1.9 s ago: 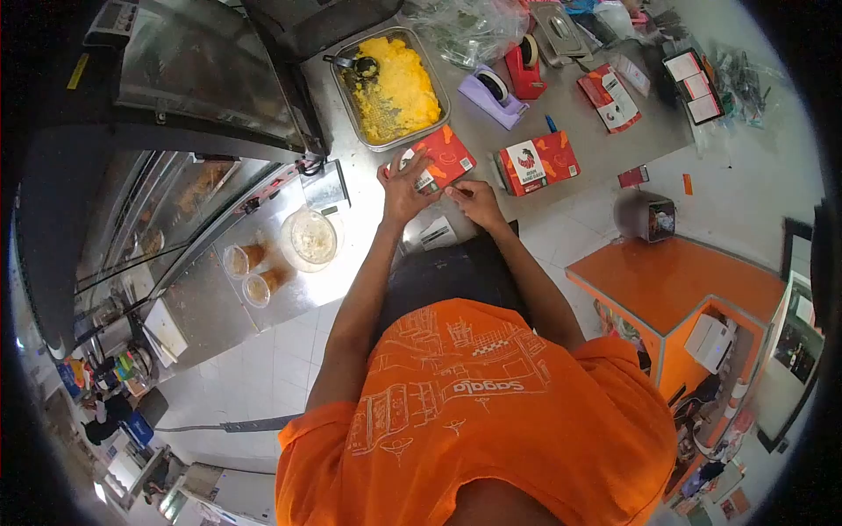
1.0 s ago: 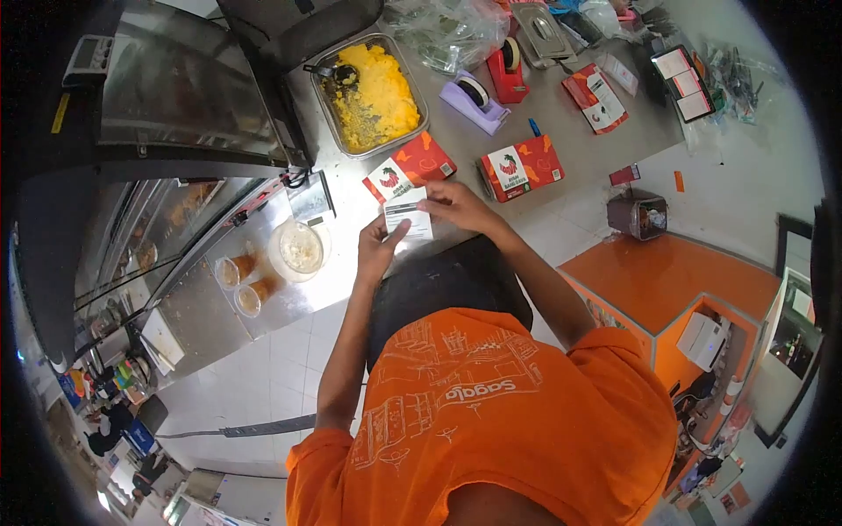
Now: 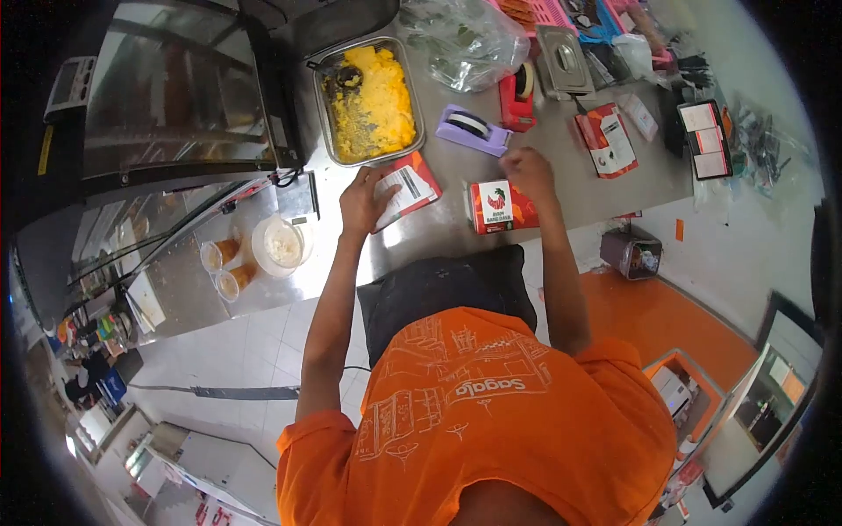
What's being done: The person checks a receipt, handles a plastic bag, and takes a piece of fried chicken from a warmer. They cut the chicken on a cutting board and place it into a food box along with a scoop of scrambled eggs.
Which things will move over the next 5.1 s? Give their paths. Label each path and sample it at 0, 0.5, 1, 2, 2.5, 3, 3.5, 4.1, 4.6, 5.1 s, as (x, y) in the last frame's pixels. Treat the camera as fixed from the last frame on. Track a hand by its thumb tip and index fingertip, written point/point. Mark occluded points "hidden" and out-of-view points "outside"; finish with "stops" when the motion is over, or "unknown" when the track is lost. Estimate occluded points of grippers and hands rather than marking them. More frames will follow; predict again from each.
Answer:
red food box: (405, 188) (401, 196) (404, 208) (406, 197) (409, 194) (452, 204) (481, 198) (572, 168) stops
red food box: (504, 206) (504, 206) (504, 206) (504, 206) (506, 199) (500, 190) (480, 215) (541, 179) (547, 161) (547, 161)
white paper receipt: (401, 192) (399, 201) (405, 211) (410, 198) (406, 197) (455, 204) (493, 204) (580, 174) stops
sealed cup of iced tea: (234, 281) (234, 281) (234, 281) (234, 281) (234, 281) (234, 281) (234, 281) (234, 281) (234, 280) (265, 327)
left hand: (399, 186)/(390, 170) (396, 210)/(389, 195) (415, 250)/(405, 216) (428, 234)/(410, 206) (433, 214)/(389, 191) (478, 234)/(440, 185) (476, 187)/(466, 180) (546, 187)/(527, 168) (234, 269)/(204, 289) (265, 327)/(232, 326)
right hand: (503, 157)/(507, 160) (496, 145)/(507, 139) (505, 133)/(506, 134) (420, 222)/(436, 218) (509, 229)/(510, 170) (503, 202)/(525, 184) (532, 207)/(508, 191) (598, 159)/(590, 148) (364, 232)/(353, 232) (224, 268)/(197, 258)

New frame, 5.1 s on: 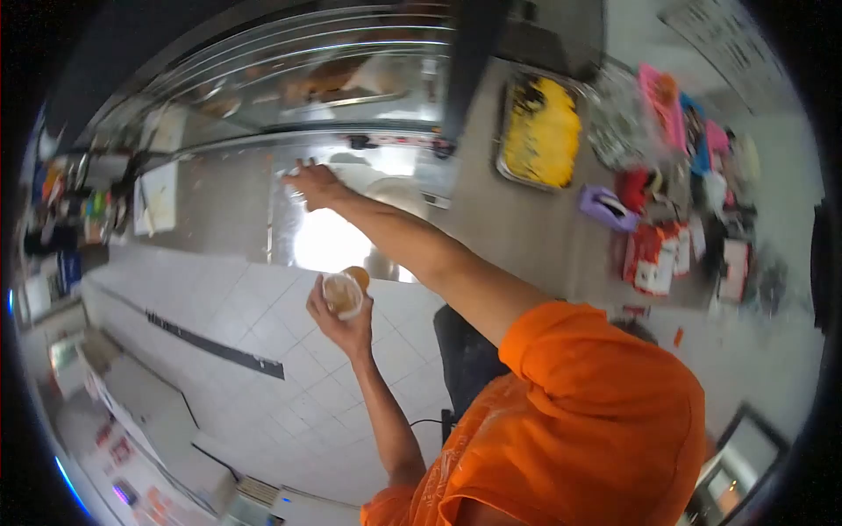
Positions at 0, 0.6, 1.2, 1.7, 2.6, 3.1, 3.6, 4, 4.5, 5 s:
sealed cup of iced tea: (345, 292) (554, 241) (590, 242) stops
sealed cup of iced tea: (311, 184) (608, 249) (621, 253) stops
blue-printed pack of plastic bags: hidden hidden hidden (735, 308) (738, 345) (763, 282) (743, 304) hidden hidden hidden
plain white pack of plastic bags: hidden hidden (719, 309) (719, 309) (719, 309) (719, 309) (719, 309) (734, 318) (731, 326) (747, 310)
left hand: (365, 293)/(321, 275) (562, 267)/(580, 229) (620, 256)/(625, 222) (733, 297)/(727, 297) (744, 334)/(741, 329) (764, 264)/(761, 255) (758, 308)/(759, 302) (746, 325)/(743, 321) (751, 329)/(745, 330) (767, 309)/(764, 315)
right hand: (308, 204)/(280, 176) (596, 256)/(620, 235) (705, 324)/(707, 317) (740, 313)/(737, 316) (735, 360)/(734, 359) (763, 293)/(759, 289) (744, 300)/(740, 306) (749, 336)/(747, 332) (754, 351)/(757, 350) (754, 345)/(755, 338)

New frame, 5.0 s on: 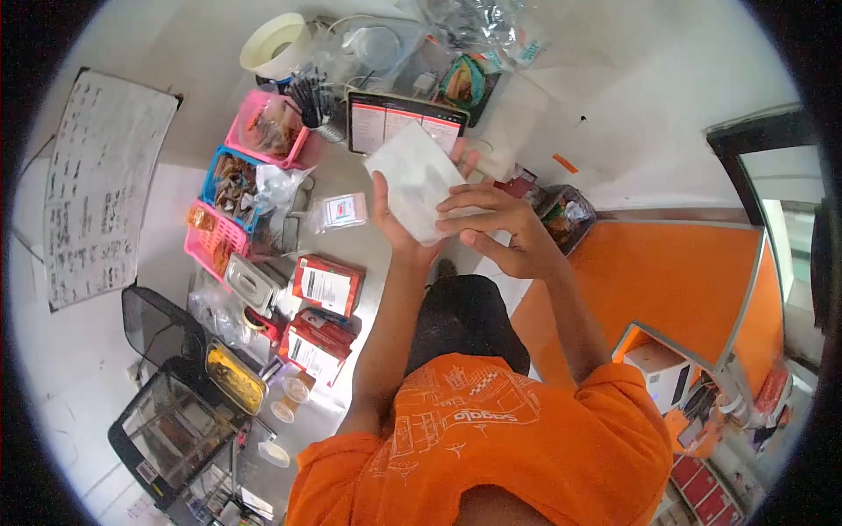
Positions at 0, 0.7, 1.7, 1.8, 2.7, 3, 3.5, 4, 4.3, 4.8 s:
plain white pack of plastic bags: (421, 180) (394, 226) (418, 57) (419, 69) hidden hidden hidden hidden hidden hidden
clear plastic bag: hidden hidden (572, 110) (548, 113) (366, 288) (359, 327) (464, 421) (455, 458) (497, 480) (528, 497)
left hand: (379, 165)/(430, 133) (358, 215)/(385, 189) (399, 27)/(426, 32) (409, 26)/(436, 37) (332, 335)/(335, 313) (280, 376)/(316, 333) (395, 403)/(399, 402) (463, 449)/(463, 442) (510, 475)/(510, 471) (542, 491)/(539, 489)
right hand: (462, 234)/(449, 222) (429, 272)/(409, 259) (670, 121)/(672, 122) (644, 131)/(643, 131) (410, 211)/(412, 201) (414, 256)/(420, 241) (525, 438)/(526, 429) (462, 471)/(471, 460) (504, 483)/(509, 472) (537, 493)/(540, 487)

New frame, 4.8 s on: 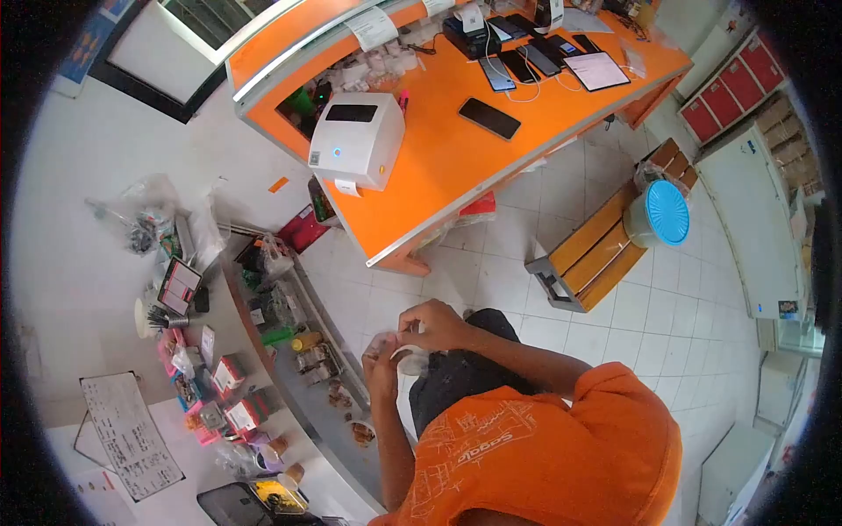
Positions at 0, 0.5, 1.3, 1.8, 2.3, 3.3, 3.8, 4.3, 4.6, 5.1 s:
clear plastic bag: (403, 352) (408, 357) (378, 351) (353, 352) (365, 348) (389, 358) (371, 360) (390, 346) (395, 340) (418, 434)
left hand: (389, 329)/(397, 332) (400, 338)/(403, 349) (383, 352)/(379, 356) (354, 351)/(347, 359) (373, 362)/(367, 368) (390, 355)/(376, 352) (354, 364)/(344, 361) (357, 347)/(356, 342) (386, 351)/(382, 359) (382, 445)/(358, 420)
right hand: (403, 338)/(406, 329) (409, 346)/(410, 339) (381, 336)/(372, 325) (382, 345)/(364, 327) (370, 337)/(340, 320) (397, 348)/(369, 327) (403, 341)/(383, 315) (411, 328)/(411, 315) (408, 318)/(424, 316) (451, 425)/(456, 426)

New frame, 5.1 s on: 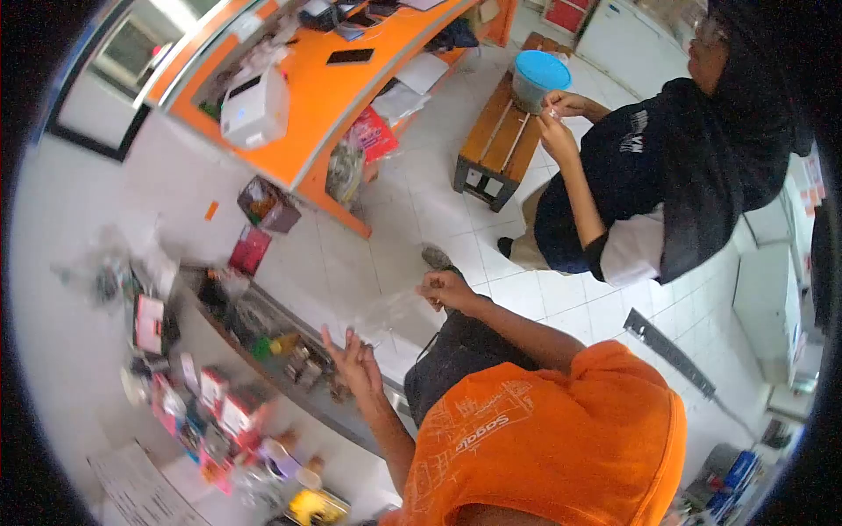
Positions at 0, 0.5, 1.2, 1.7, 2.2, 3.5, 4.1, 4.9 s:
clear plastic bag: (388, 313) (444, 402) (495, 382) (489, 362) (454, 354) (482, 369) (453, 401) (391, 434)
left hand: (353, 335)/(323, 326) (443, 405)/(396, 397) (564, 408)/(545, 395) (546, 406)/(534, 388) (505, 411)/(491, 385) (398, 368)/(387, 355) (362, 390)/(360, 382) (316, 448)/(300, 440)
right hand: (417, 288)/(426, 291) (473, 380)/(459, 373) (473, 381)/(460, 362) (457, 346)/(436, 320) (414, 321)/(412, 287) (436, 374)/(420, 340) (420, 413)/(398, 387) (369, 433)/(345, 398)

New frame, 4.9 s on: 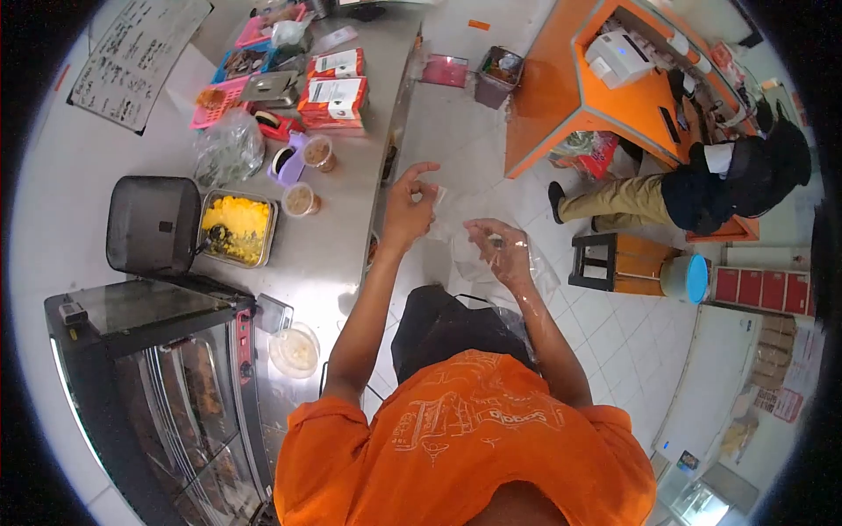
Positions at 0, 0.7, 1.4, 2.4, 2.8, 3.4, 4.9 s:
sealed cup of iced tea: (301, 201) (301, 201) (301, 201) (299, 203) (285, 170) (298, 234) (238, 261)
clear plastic bag: (484, 263) (416, 252) (329, 245) (272, 287) (257, 261) (283, 239) (236, 262)
left hand: (437, 186)/(438, 166) (341, 215)/(335, 198) (367, 244)/(336, 216) (264, 306)/(250, 290) (251, 290)/(222, 269) (323, 259)/(294, 233) (226, 267)/(228, 254)
right hand: (467, 240)/(470, 203) (422, 260)/(404, 230) (350, 260)/(344, 247) (288, 206)/(273, 194) (272, 186)/(260, 159) (303, 207)/(300, 236) (243, 261)/(241, 242)

